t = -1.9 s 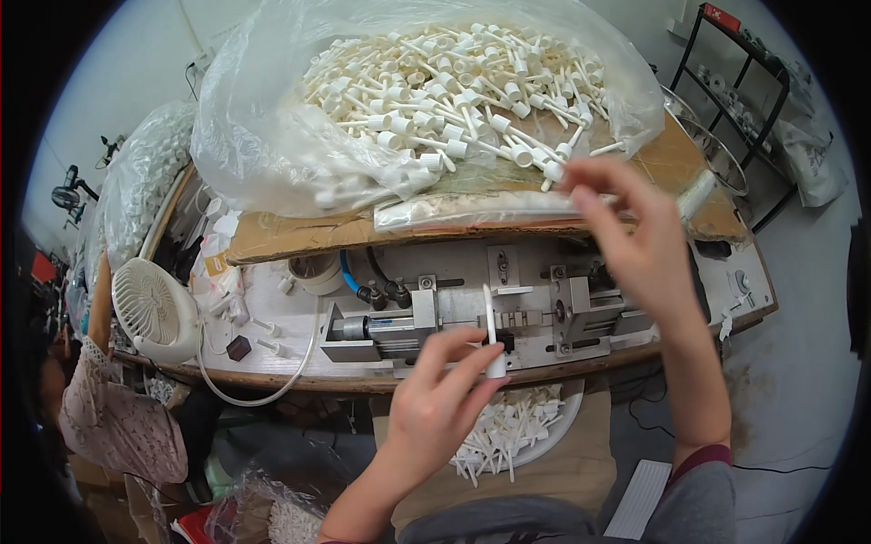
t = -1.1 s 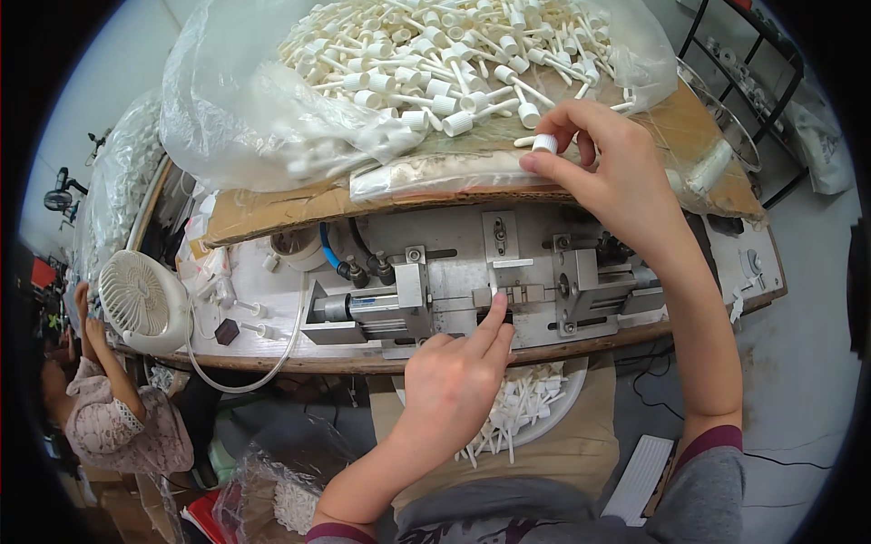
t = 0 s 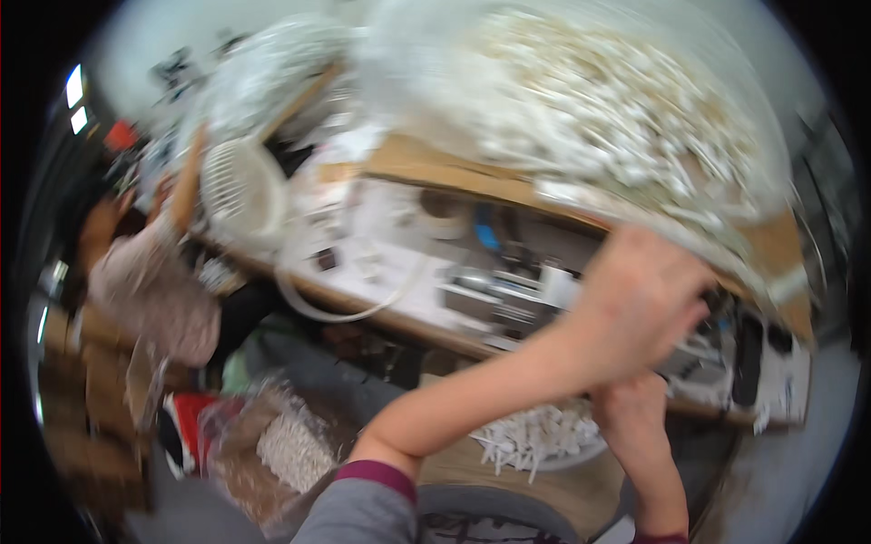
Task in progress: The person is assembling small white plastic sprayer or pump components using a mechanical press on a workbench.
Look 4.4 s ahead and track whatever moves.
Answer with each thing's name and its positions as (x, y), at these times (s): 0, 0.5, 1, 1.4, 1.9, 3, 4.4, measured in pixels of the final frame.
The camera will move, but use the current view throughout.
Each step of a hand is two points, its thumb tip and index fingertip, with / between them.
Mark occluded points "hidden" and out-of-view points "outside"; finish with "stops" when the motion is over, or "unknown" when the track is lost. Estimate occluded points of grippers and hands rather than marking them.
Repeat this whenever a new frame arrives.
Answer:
white plastic pump stem: (615, 359) (595, 369) hidden hidden hidden hidden hidden
left hand: (691, 314)/(701, 283) (517, 408)/(517, 392) (510, 407)/(485, 372) (494, 399)/(491, 389) (461, 401)/(456, 379) (455, 377)/(456, 373) outside
right hand: (596, 381)/(596, 353) (589, 383)/(598, 358) (558, 427)/(549, 395) (521, 448)/(506, 420) (517, 426)/(511, 406) (534, 451)/(529, 443) unknown

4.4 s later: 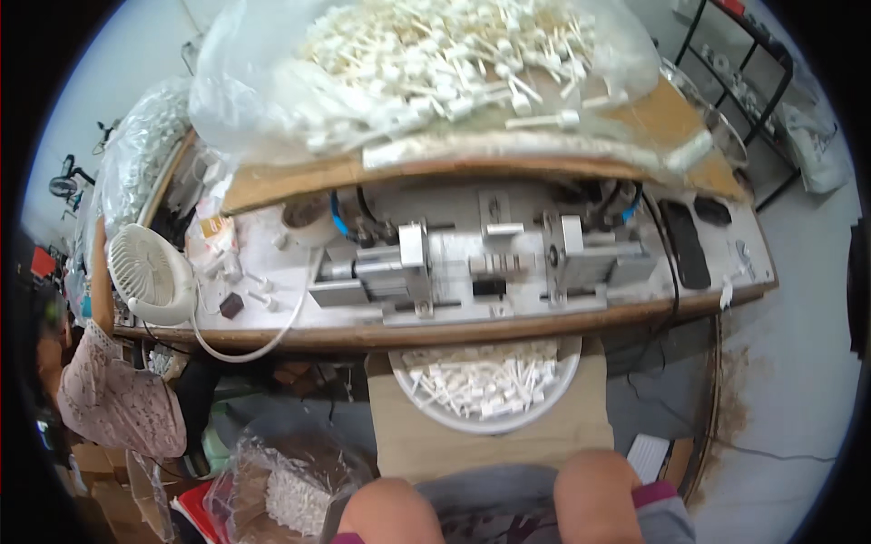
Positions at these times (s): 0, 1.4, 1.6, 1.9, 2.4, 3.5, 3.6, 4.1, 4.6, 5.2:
white plastic pump stem: hidden hidden hidden hidden hidden hidden hidden hidden (584, 58) (511, 267)
left hand: outside (495, 494)/(512, 435) (496, 485)/(510, 425) outside outside outside outside (522, 462)/(545, 424) (504, 351)/(512, 291) (514, 336)/(523, 305)

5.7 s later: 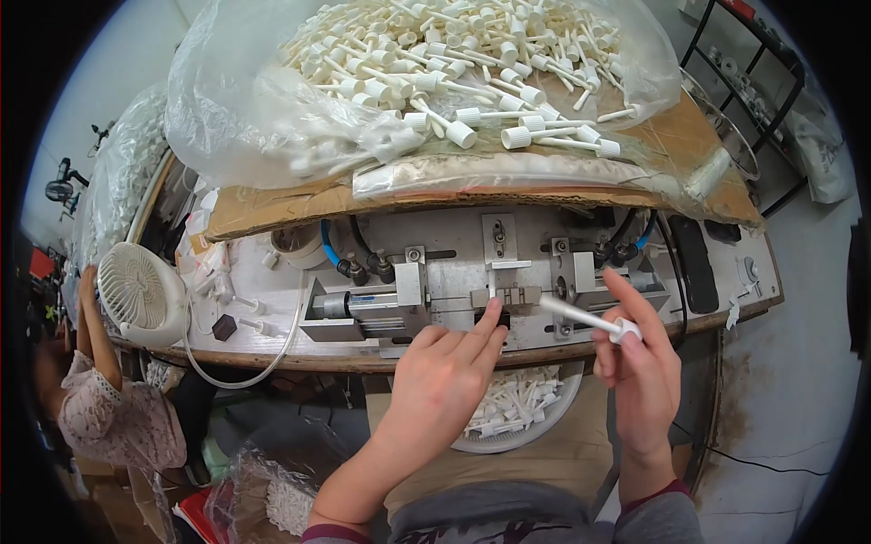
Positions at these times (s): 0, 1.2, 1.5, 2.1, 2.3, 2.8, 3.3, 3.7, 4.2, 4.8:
white plastic pump stem: (593, 320) (490, 282) (496, 318) hidden hidden hidden hidden hidden hidden hidden
white plastic pump stem: (448, 125) (464, 128) (475, 191) (495, 300) (491, 281) (494, 332) hidden hidden hidden hidden
white plastic pump stem: hidden hidden hidden hidden hidden (594, 185) (492, 335) (494, 286) (495, 321) hidden
white plastic pump stem: hidden hidden hidden hidden hidden (628, 122) (587, 252) (577, 304) (550, 389) (493, 287)
white plastic pump stem: hidden hidden hidden hidden hidden hidden (638, 292) (631, 359) (564, 445) (595, 399)
white plastic pump stem: hidden hidden hidden hidden hidden hidden (611, 300) (599, 354) (577, 425) (608, 394)
left hand: (487, 358)/(495, 333) (482, 138)/(454, 118) (485, 248)/(486, 201) (499, 372)/(502, 348) (494, 355)/(498, 334) (522, 358)/(514, 301) (497, 380)/(497, 354) (497, 357)/(501, 332) (543, 408)/(539, 355) (494, 365)/(499, 330)
right hand: (630, 334)/(605, 285) (512, 361)/(503, 336) (518, 346)/(510, 315) (562, 138)/(543, 106) (574, 130)/(562, 108) (627, 130)/(602, 111) (599, 276)/(588, 234) (586, 326)/(602, 285) (537, 400)/(548, 362) (566, 363)/(578, 347)

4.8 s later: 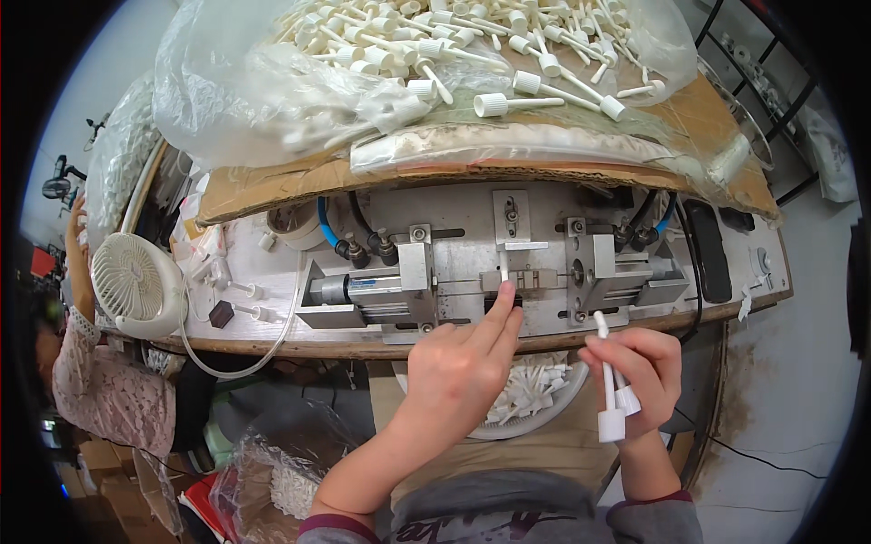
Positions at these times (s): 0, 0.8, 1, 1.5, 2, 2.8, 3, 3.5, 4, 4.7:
white plastic pump stem: (610, 394) (505, 272) (509, 269) (502, 325) hidden hidden hidden hidden hidden hidden
white plastic pump stem: (623, 389) (626, 334) (633, 326) (522, 314) (504, 271) hidden hidden hidden hidden hidden
white plastic pump stem: (510, 103) (510, 103) (510, 103) (516, 102) (522, 168) (500, 264) (506, 261) hidden hidden hidden
white plastic pump stem: hidden hidden hidden hidden (562, 83) (553, 96) (572, 60) (507, 364) (515, 301) (503, 267)
white plastic pump stem: hidden hidden hidden hidden (610, 89) (577, 86) (606, 64) (554, 342) (618, 306) (612, 329)
left hand: (503, 352)/(509, 316) (502, 352)/(513, 324) (505, 348)/(511, 323) (526, 119)/(526, 80) (523, 241)/(534, 181) (504, 345)/(509, 321) (505, 345)/(510, 319) (508, 372)/(515, 333) (505, 346)/(509, 327) (501, 349)/(508, 316)
right hand: (580, 353)/(595, 339) (580, 338)/(615, 276) (578, 361)/(636, 289) (530, 363)/(534, 339) (521, 350)/(519, 328) (551, 111)/(554, 88) (576, 84)/(578, 60) (547, 351)/(535, 325) (590, 322)/(603, 297) (572, 347)/(604, 315)

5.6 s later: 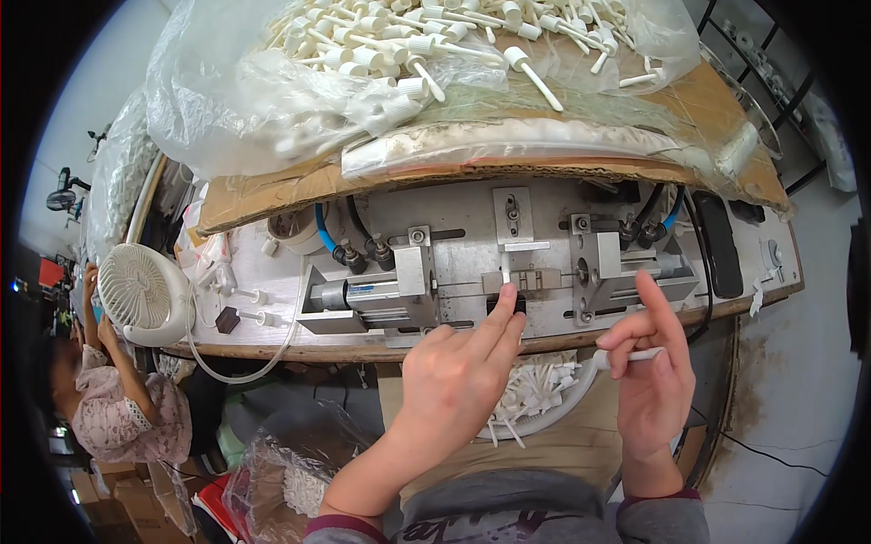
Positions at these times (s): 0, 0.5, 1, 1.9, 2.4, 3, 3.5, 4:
white plastic pump stem: (506, 271) (500, 310) hidden hidden hidden hidden hidden hidden
white plastic pump stem: (629, 356) (580, 363) (469, 348) (492, 333) (502, 278) (504, 268) hidden hidden
white plastic pump stem: hidden hidden hidden hidden hidden (530, 103) (526, 292) (506, 276)
white plastic pump stem: hidden hidden hidden hidden hidden hidden (556, 319) (615, 305)
left hand: (507, 350)/(513, 322) (551, 400)/(559, 367) (477, 397)/(488, 376) (493, 377)/(505, 354) (505, 351)/(512, 324) (509, 346)/(512, 321) (538, 352)/(539, 313) (510, 353)/(512, 324)
right hand: (666, 348)/(642, 270) (625, 264)/(590, 184) (312, 88)/(355, 30) (473, 67)/(462, 28) (522, 101)/(536, 70) (549, 121)/(561, 100) (545, 334)/(542, 316) (614, 316)/(588, 299)

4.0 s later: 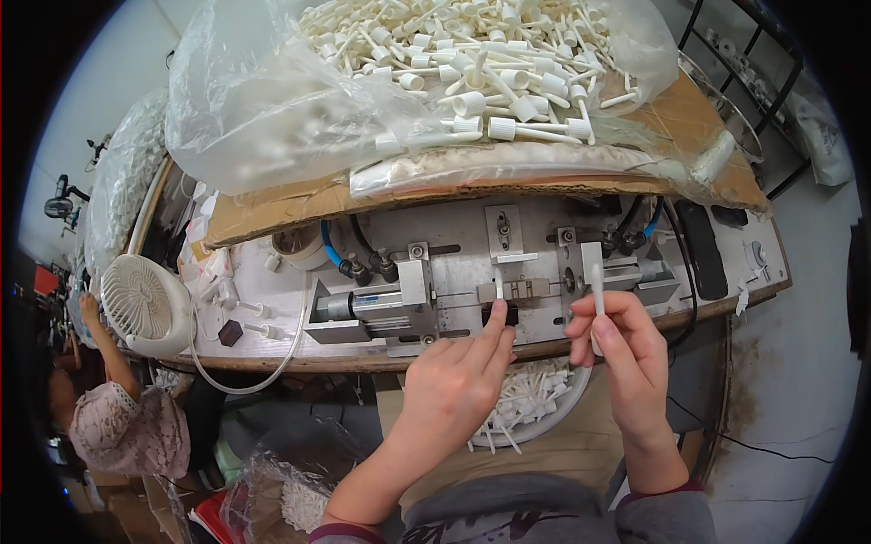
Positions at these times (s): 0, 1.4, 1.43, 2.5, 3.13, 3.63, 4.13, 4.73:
white plastic pump stem: (599, 307) (499, 275) (500, 275) hidden hidden hidden hidden hidden
white plastic pump stem: hidden hidden hidden (507, 312) (501, 290) (498, 295) hidden hidden
white plastic pump stem: hidden hidden hidden (492, 280) (442, 400) (428, 387) (518, 324) (497, 295)
white plastic pump stem: hidden hidden hidden (484, 269) (434, 328) (399, 327) (437, 335) (457, 360)
white plastic pump stem: hidden hidden hidden (459, 352) (381, 400) (370, 407) (407, 406) (418, 399)
left hand: (505, 358)/(505, 331) (507, 351)/(506, 328) (507, 352)/(506, 329) (486, 299)/(503, 267) (386, 360)/(461, 356) (380, 362)/(425, 342) (435, 374)/(455, 353) (474, 388)/(453, 350)
right hand: (599, 317)/(574, 304) (535, 98)/(526, 61) (538, 96)/(528, 58) (519, 370)/(503, 307) (519, 365)/(514, 340) (509, 379)/(498, 342) (531, 375)/(522, 340) (508, 386)/(497, 346)

